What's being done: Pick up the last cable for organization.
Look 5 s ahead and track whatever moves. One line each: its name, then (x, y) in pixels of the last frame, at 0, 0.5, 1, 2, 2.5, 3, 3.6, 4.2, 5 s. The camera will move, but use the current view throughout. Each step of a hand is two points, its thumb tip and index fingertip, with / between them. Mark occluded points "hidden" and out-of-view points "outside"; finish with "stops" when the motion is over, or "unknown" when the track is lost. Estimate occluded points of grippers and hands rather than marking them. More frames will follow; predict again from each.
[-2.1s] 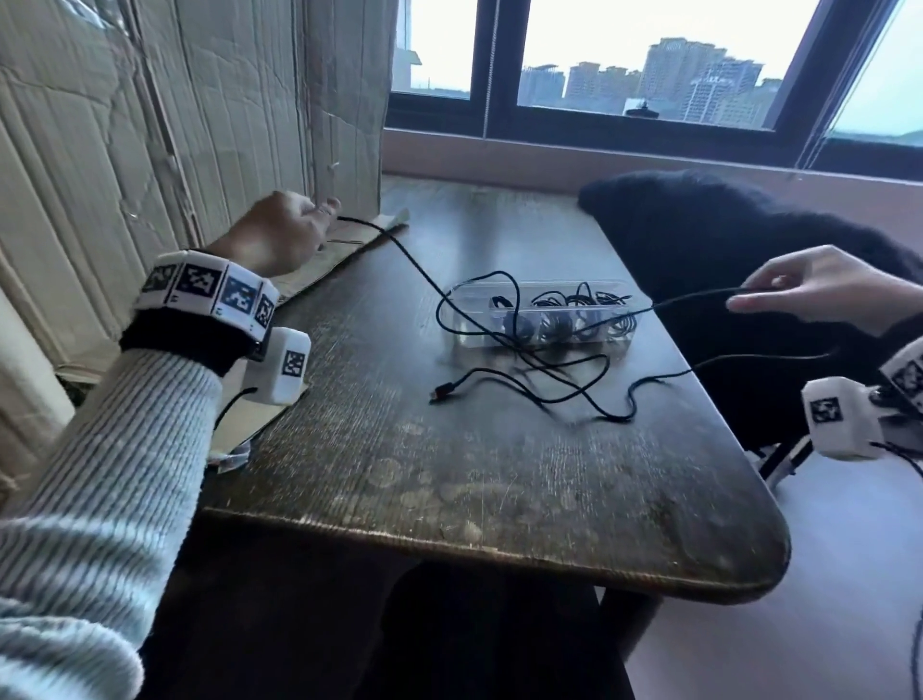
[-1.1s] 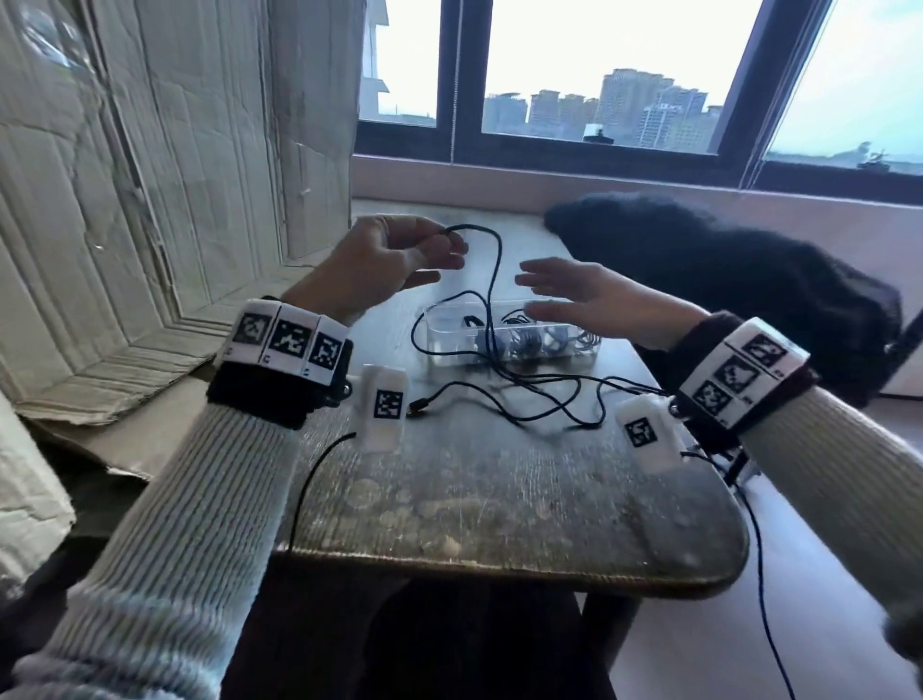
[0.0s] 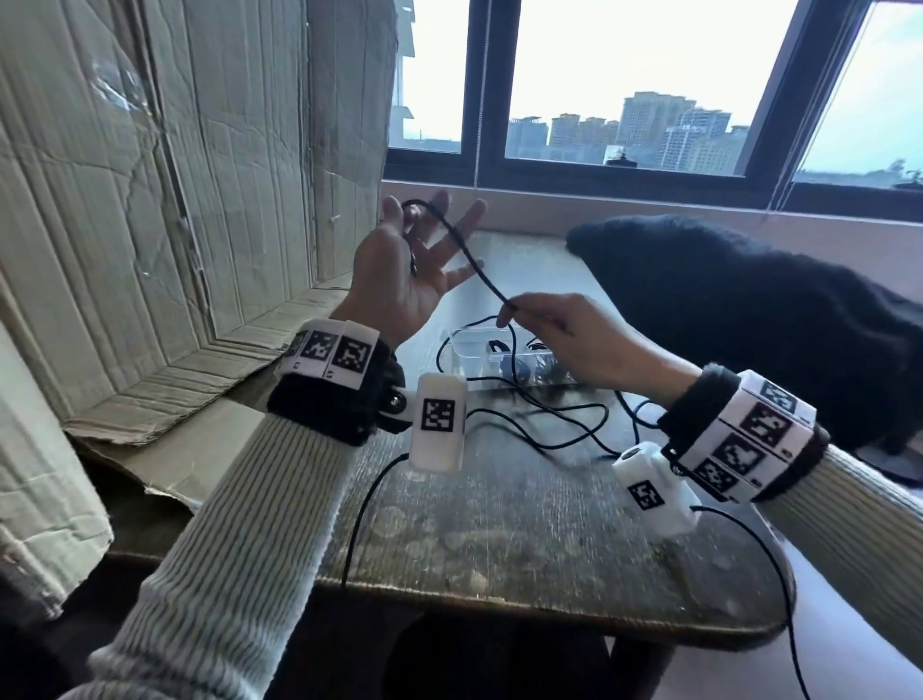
long black cable: (515, 361) (514, 366) (514, 361) (516, 382) (517, 362) (486, 325) (511, 373) (469, 344) (516, 388)
left hand: (390, 198)/(426, 213) (461, 255)/(497, 271) (527, 252)/(537, 320) (468, 242)/(498, 286) (521, 290)/(524, 326) (435, 228)/(464, 255) (515, 309)/(518, 388) (445, 273)/(487, 296) (531, 324)/(505, 397)
right hand: (513, 307)/(496, 326) (544, 284)/(531, 308) (542, 252)/(544, 249) (518, 343)/(515, 360) (557, 274)/(557, 286) (507, 345)/(479, 337) (522, 335)/(523, 350) (553, 345)/(529, 342) (510, 354)/(525, 365)

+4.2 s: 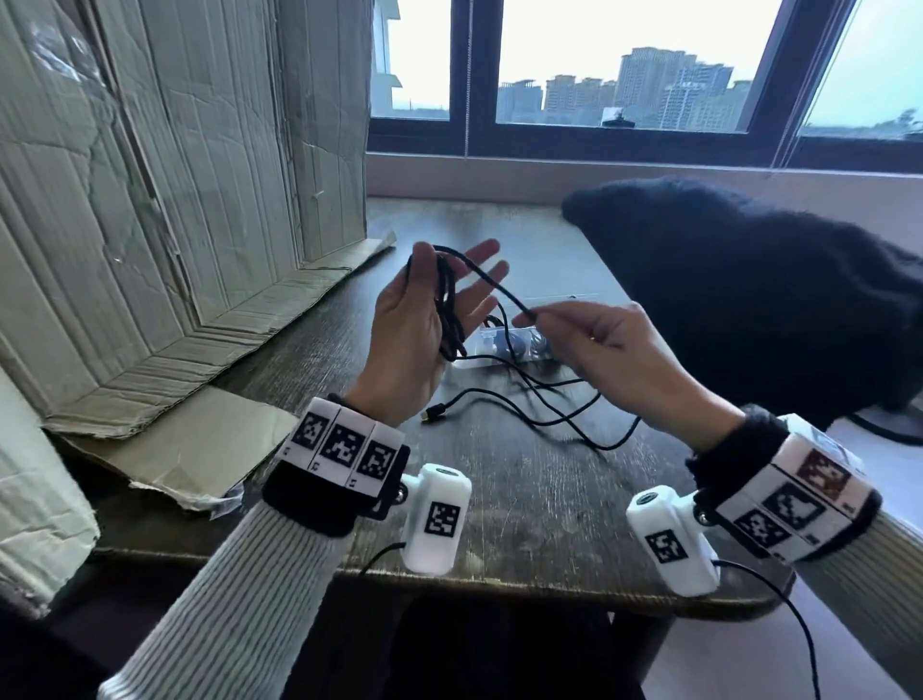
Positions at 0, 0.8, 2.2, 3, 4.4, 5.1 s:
long black cable: (454, 320) (505, 365) (492, 306) (417, 273) (405, 268) (448, 268)
left hand: (425, 245)/(471, 268) (517, 296)/(495, 375) (506, 235)/(498, 321) (391, 187)/(429, 217) (405, 196)/(428, 221) (452, 219)/(435, 285)
right hand: (544, 317)/(519, 315) (497, 330)/(514, 340) (508, 298)/(509, 311) (519, 271)/(519, 327) (498, 312)/(473, 328) (499, 256)/(485, 269)

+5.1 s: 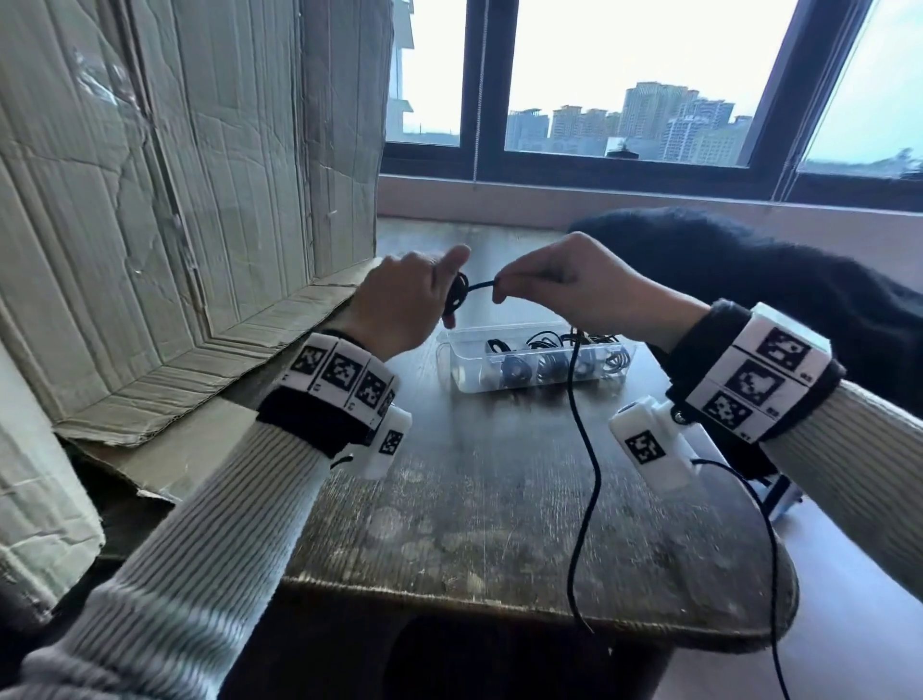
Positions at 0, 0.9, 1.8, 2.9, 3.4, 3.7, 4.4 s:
long black cable: (459, 292) (390, 248) (505, 296) (473, 259) (521, 305) (517, 312) (451, 287)
left hand: (464, 245)/(445, 307) (360, 170)/(399, 193) (543, 325)/(523, 315) (484, 177)/(483, 207) (531, 233)/(523, 323) (545, 327)/(532, 326) (456, 237)/(465, 247)
right hand: (509, 282)/(495, 293) (504, 321)/(492, 349) (526, 261)/(538, 262) (522, 306)/(513, 338) (528, 300)/(520, 302) (541, 295)/(566, 302) (525, 303)/(523, 333)

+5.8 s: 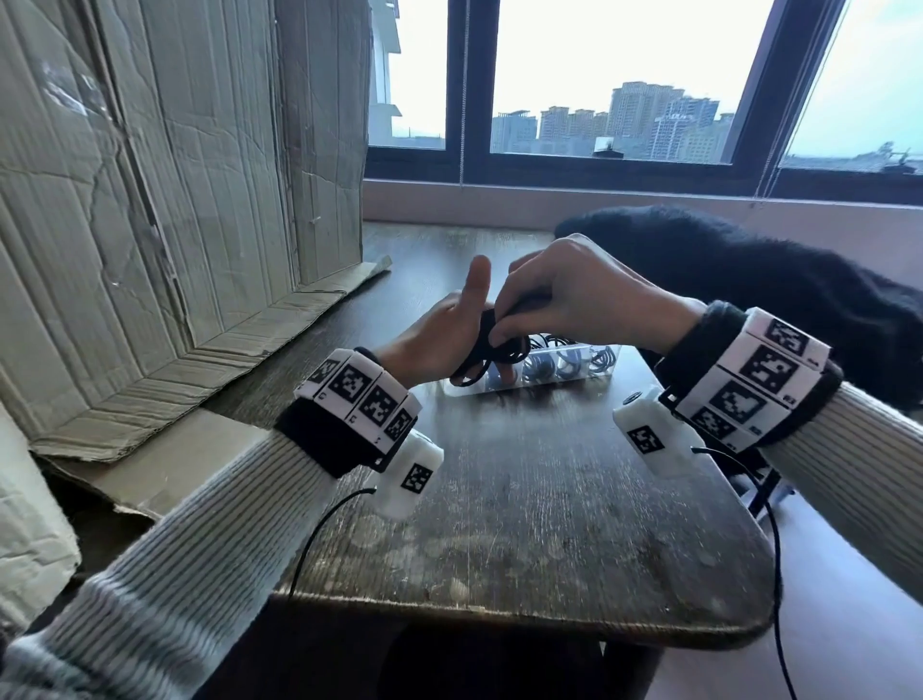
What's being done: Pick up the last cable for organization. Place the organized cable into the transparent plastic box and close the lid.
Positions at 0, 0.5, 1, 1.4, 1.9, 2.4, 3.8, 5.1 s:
long black cable: (490, 343) (477, 314) (480, 300) (486, 283) (487, 313) (520, 350) (514, 341) (521, 281)
left hand: (476, 259)/(511, 359) (459, 252)/(481, 320) (467, 238)/(473, 296) (477, 223)/(462, 286) (510, 275)/(501, 319) (551, 394)/(509, 281) (536, 327)/(536, 335) (507, 291)/(510, 250)
right hand: (482, 335)/(490, 326) (490, 336)/(509, 337) (487, 345)/(490, 329) (479, 330)/(482, 343) (506, 310)/(523, 333) (511, 291)/(513, 309) (521, 323)/(525, 335) (527, 322)/(528, 336)

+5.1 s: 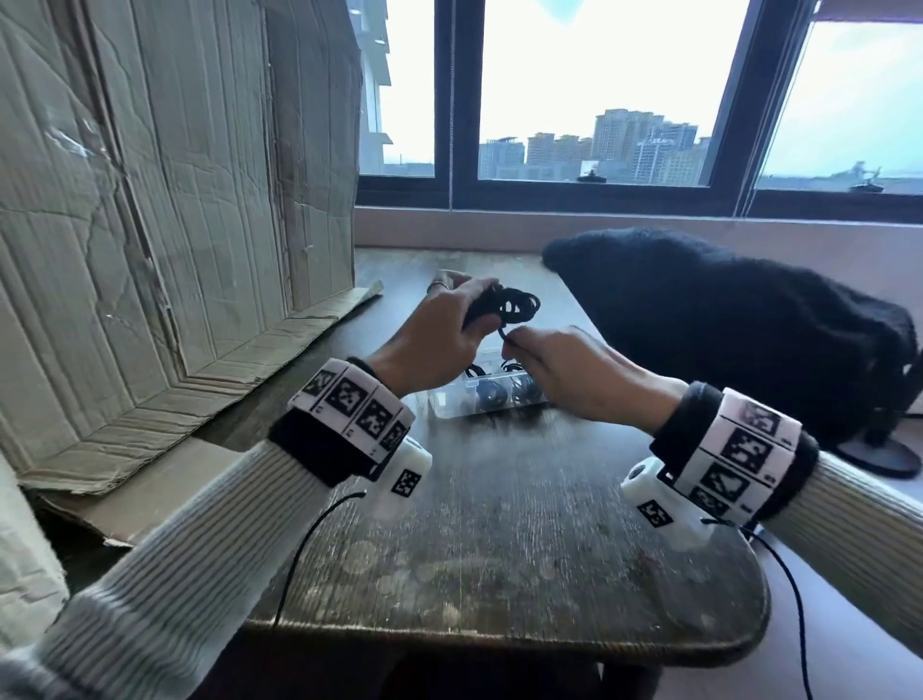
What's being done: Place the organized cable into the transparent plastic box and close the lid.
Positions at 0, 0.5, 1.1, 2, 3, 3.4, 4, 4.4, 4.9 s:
long black cable: (505, 306) (526, 361) (506, 317) (425, 325) (386, 353) (386, 355) (394, 360) (402, 372) (402, 372)
clear plastic box with hinged lid: (490, 393) (490, 393) (490, 393) (490, 393) (490, 393) (490, 393) (490, 393) (490, 393) (468, 369)
left hand: (492, 316)/(495, 277) (523, 352)/(547, 332) (523, 339)/(540, 313) (409, 334)/(409, 332) (432, 385)/(424, 388) (423, 383)/(422, 390) (418, 382)/(418, 392) (414, 356)/(416, 375) (413, 354)/(420, 364)
right hand: (512, 346)/(514, 358) (523, 326)/(534, 337) (535, 301)/(534, 291) (460, 350)/(471, 346) (427, 374)/(440, 365) (438, 380)/(446, 372) (431, 362)/(436, 360) (468, 334)/(471, 337) (552, 316)/(570, 345)

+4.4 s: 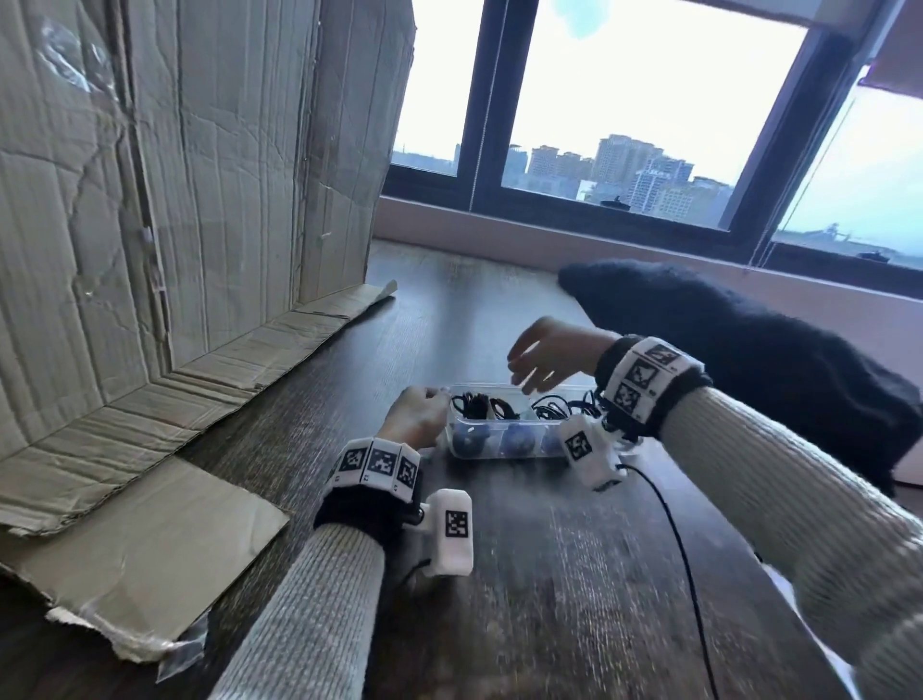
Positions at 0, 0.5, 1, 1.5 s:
left hand: (448, 385)/(450, 410) (448, 383)/(455, 396) (423, 355)/(420, 360) (495, 415)/(492, 416)
right hand: (515, 369)/(515, 371) (602, 359)/(618, 393) (666, 355)/(652, 363) (617, 461)/(601, 446)

